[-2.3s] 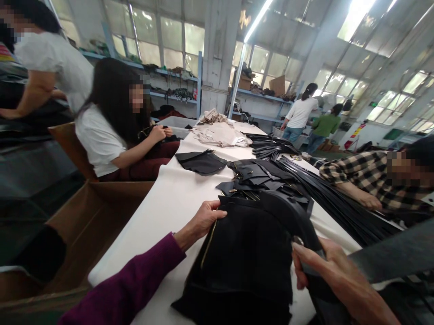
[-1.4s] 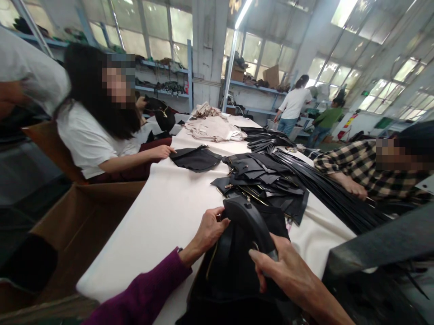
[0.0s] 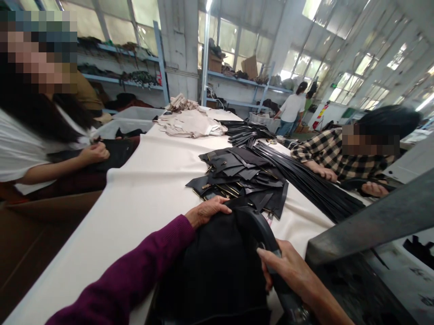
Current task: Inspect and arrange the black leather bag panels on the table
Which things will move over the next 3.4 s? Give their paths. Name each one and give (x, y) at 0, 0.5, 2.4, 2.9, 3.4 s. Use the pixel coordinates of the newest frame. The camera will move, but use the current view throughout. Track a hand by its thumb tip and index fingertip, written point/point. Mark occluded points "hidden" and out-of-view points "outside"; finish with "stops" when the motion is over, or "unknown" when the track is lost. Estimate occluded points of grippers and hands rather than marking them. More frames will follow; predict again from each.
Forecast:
black curved handheld trimming tool: (267, 237) (268, 238) hidden hidden outside
black leather bag panel with gold zipper: (214, 266) (211, 272) (193, 217) (197, 211) (226, 226)
left hand: (230, 215)/(236, 211) (228, 220)/(232, 217) (158, 233)/(158, 237) (177, 221)/(169, 229) (252, 263)/(252, 252)

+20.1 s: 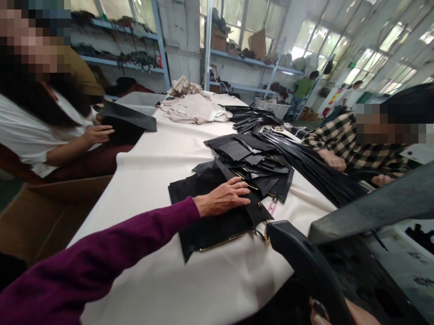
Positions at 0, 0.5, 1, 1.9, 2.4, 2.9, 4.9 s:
black curved handheld trimming tool: hidden hidden (272, 225) (299, 217) (300, 242) (302, 262) hidden
black leather bag panel with gold zipper: (217, 217) (208, 221) (214, 251) (208, 254) (217, 267) (223, 272) (212, 280)
left hand: (244, 202)/(249, 205) (234, 164)/(234, 174) (232, 187)/(239, 187) (208, 186)/(213, 180) (188, 207)/(192, 196) (242, 217)/(246, 211) outside

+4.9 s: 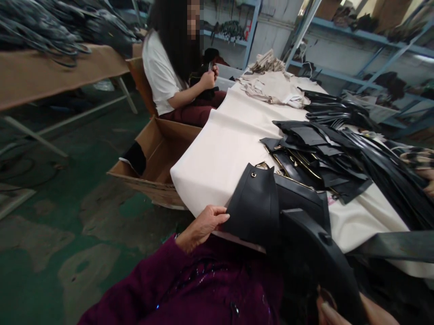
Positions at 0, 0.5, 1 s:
black curved handheld trimming tool: hidden (263, 245) (312, 286)

